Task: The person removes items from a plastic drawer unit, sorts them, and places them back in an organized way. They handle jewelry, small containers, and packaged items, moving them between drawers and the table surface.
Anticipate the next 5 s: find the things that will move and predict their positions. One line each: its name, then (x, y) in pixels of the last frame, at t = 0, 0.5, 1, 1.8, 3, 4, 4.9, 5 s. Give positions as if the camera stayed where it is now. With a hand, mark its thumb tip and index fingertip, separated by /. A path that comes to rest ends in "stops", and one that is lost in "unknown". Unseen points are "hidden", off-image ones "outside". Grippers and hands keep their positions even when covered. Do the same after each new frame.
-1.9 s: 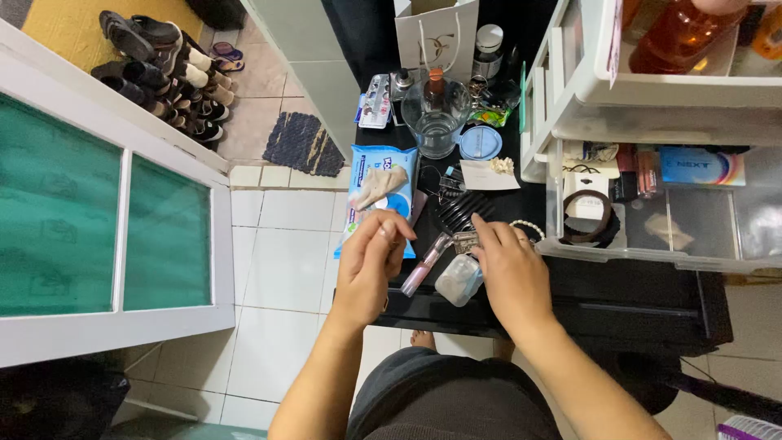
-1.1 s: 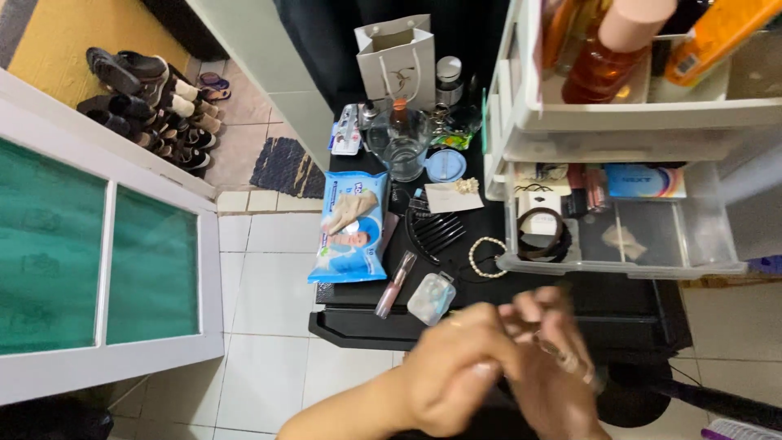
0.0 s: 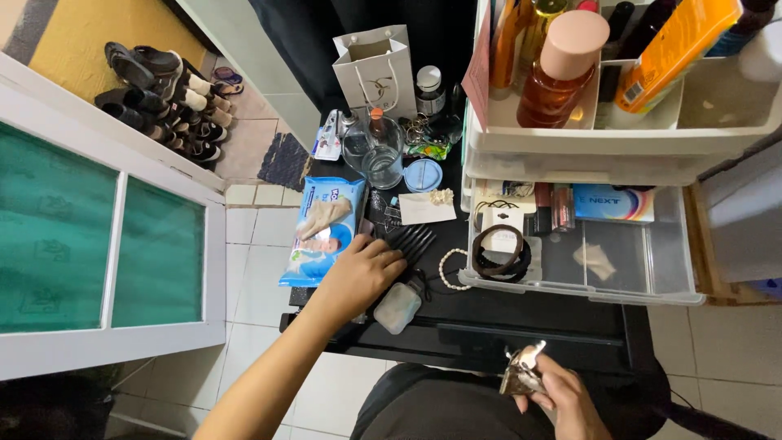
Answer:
black claw hair clip: (408, 246) (420, 244) (636, 239) (617, 248) (592, 252) stops
bunch of metal and white hair clips: (523, 370) (567, 380) (649, 411) (713, 381) (623, 265) stops
left hand: (394, 268)/(400, 265) (402, 257)/(395, 245) (621, 246)/(632, 229) (595, 266)/(591, 268) (539, 274)/(545, 278) (427, 285)/(432, 289) (377, 339)/(408, 314) (378, 335)/(414, 313)
right hand: (545, 370)/(506, 366) (602, 387)/(577, 424) (663, 377)/(641, 420) (763, 355)/(692, 392) (685, 250)/(651, 228) (602, 267)/(579, 241) (459, 391)/(442, 396) (460, 394)/(441, 395)

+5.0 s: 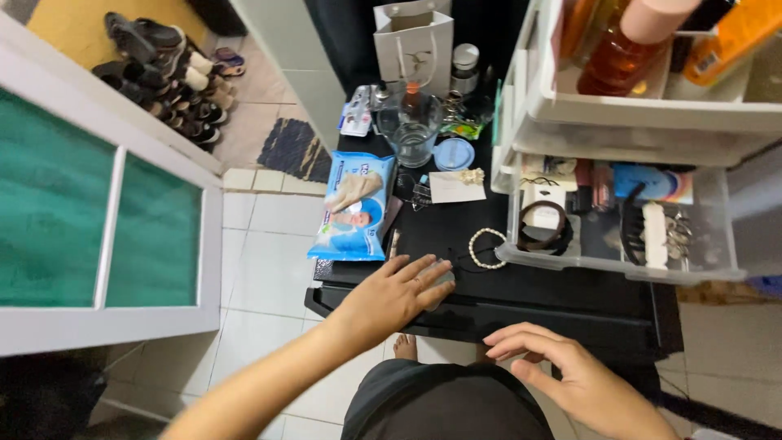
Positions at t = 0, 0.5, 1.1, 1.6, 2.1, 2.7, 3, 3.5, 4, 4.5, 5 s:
small translucent plastic case: (439, 281) (434, 281) (612, 232) (612, 241) (615, 240) (617, 239) (643, 230) (654, 218) (599, 240) (606, 242) (598, 241)
left hand: (413, 306)/(452, 284) (433, 309)/(455, 262) (622, 251)/(655, 207) (630, 258)/(658, 217) (641, 262)/(655, 229) (645, 257)/(657, 220) (665, 244)/(678, 200) (691, 233)/(723, 165) (627, 262)/(626, 210) (618, 247)/(614, 215) (607, 243)/(606, 219)
right hand: (509, 359)/(485, 361) (690, 319)/(669, 304) (671, 272)/(640, 247) (682, 272)/(666, 251) (684, 272)/(665, 245) (671, 276)/(670, 266) (682, 276)/(681, 239) (691, 212)/(681, 192) (665, 231)/(624, 211) (658, 234)/(622, 222) (642, 250)/(623, 217)

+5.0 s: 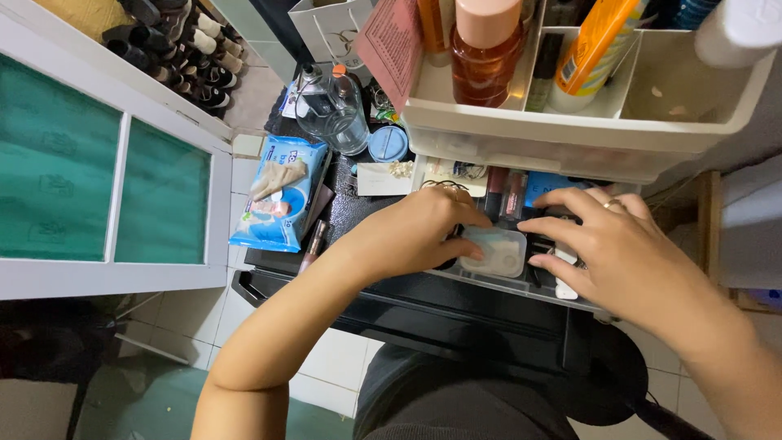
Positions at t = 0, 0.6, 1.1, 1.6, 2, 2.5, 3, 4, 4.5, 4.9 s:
pearl bracelet with black hair tie: hidden (372, 251) (384, 261) (352, 293) (357, 319) (424, 289) (448, 207) (445, 188) stops
left hand: (483, 259)/(492, 232) (313, 238)/(320, 223) (357, 277)/(361, 267) (330, 307)/(331, 278) (331, 320)/(346, 298) (366, 291)/(384, 271) (361, 268)/(383, 255) (354, 267)/(373, 257) (250, 221)/(272, 209) (299, 288)/(290, 267)
right hand: (536, 267)/(523, 229) (418, 378)/(398, 348) (375, 311)/(378, 287) (367, 313)/(363, 314) (374, 334)/(387, 316) (451, 314)/(450, 318) (464, 216)/(456, 203) (433, 242)/(434, 219) (407, 239)/(408, 188) (364, 319)/(348, 294)

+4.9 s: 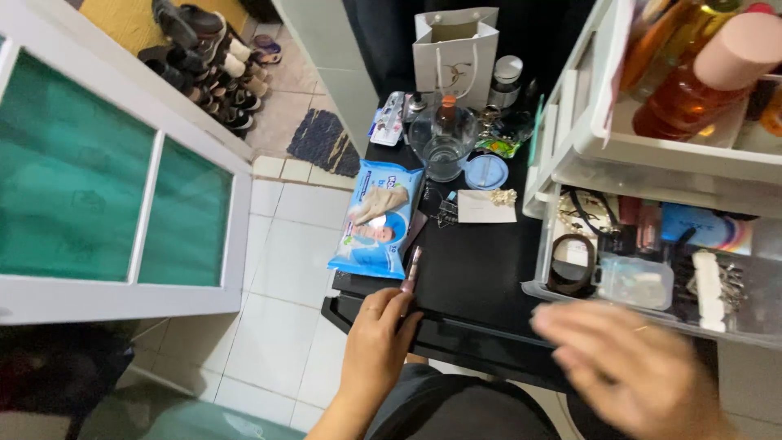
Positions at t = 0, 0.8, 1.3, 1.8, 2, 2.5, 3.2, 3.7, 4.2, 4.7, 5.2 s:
pink lip gloss tube: (411, 274) (579, 340) (640, 228) (655, 232) (657, 230) (681, 243) (672, 240) stops
left hand: (417, 316)/(409, 294) (541, 375)/(582, 380) (652, 287)/(669, 266) (654, 290)/(690, 264) (649, 282)/(691, 256) (694, 266)/(702, 242) outside (468, 258)/(468, 228) (526, 327)/(511, 224) (555, 307)/(546, 240) (560, 273)/(550, 221)
right hand: (564, 353)/(543, 325) (606, 354)/(628, 291) outside outside outside outside (734, 432)/(679, 390) outside/(527, 414) (781, 366)/outside (720, 337)/(773, 299) (710, 303)/(761, 264)

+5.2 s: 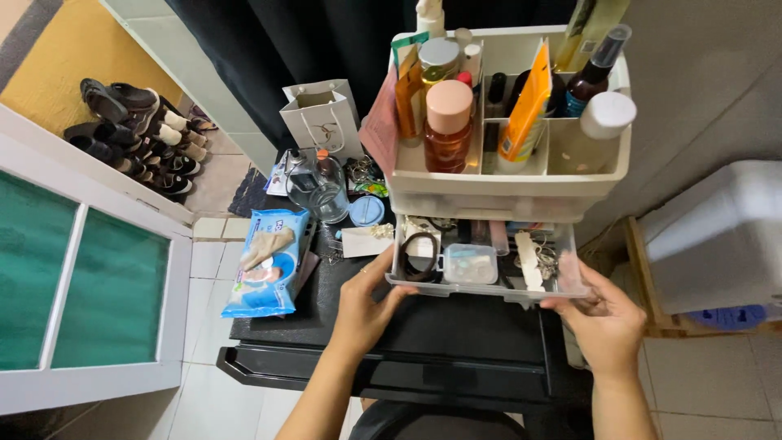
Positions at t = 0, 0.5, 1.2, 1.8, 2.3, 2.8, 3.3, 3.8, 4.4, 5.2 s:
clear plastic drawer with dividers: (487, 257) (488, 242) (484, 226) stops
crumpled white tissue: hidden (517, 288) (519, 284) (444, 265) (432, 257) (419, 249) (406, 241) (434, 244) (432, 260) (429, 285)
left hand: (415, 288)/(400, 244) (417, 273)/(397, 201) (502, 305)/(511, 291) (470, 318)/(463, 270) (470, 267)/(476, 249) (473, 265)/(475, 256) (405, 245)/(406, 242) (433, 242)/(432, 243) (516, 264)/(527, 245) (420, 302)/(433, 287)
right hand: (546, 298)/(573, 259) (556, 277)/(589, 201) (612, 237)/(634, 211) (649, 286)/(661, 260) (626, 281)/(628, 259) (605, 274)/(600, 257) (545, 249)/(571, 224) (545, 239)/(567, 232) (550, 240)/(562, 241) (518, 279)/(506, 261)

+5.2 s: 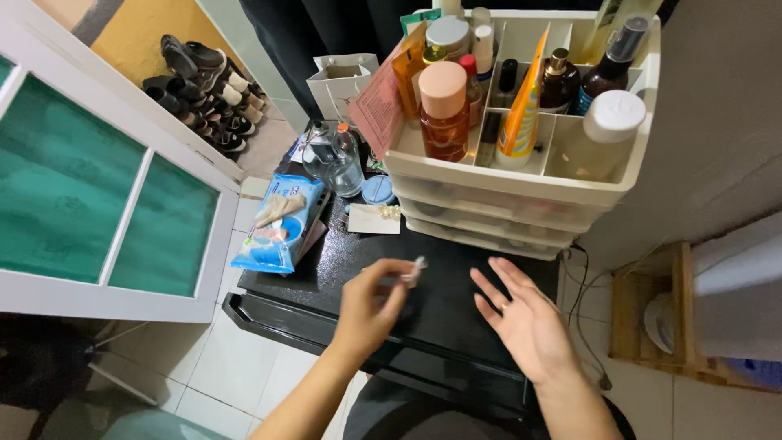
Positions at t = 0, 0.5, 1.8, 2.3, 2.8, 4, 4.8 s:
crumpled white tissue: (414, 271) (353, 290) hidden hidden hidden hidden hidden
clear plastic drawer with packets: (484, 243) (484, 243) (470, 266) stops
yellow packet: hidden hidden (444, 232) (444, 232) (441, 232) (430, 247) (439, 248)
left hand: (402, 286)/(416, 274) (343, 296)/(351, 293) (387, 278)/(384, 263) (419, 258)/(433, 229) (430, 263)/(437, 237) (424, 261)/(429, 245) (419, 288)/(428, 237)
right hand: (510, 283)/(502, 263) (470, 292)/(470, 269) (464, 320)/(456, 315) (431, 291)/(481, 237) (426, 286)/(479, 243) (432, 300)/(456, 281) (493, 309)/(578, 266)

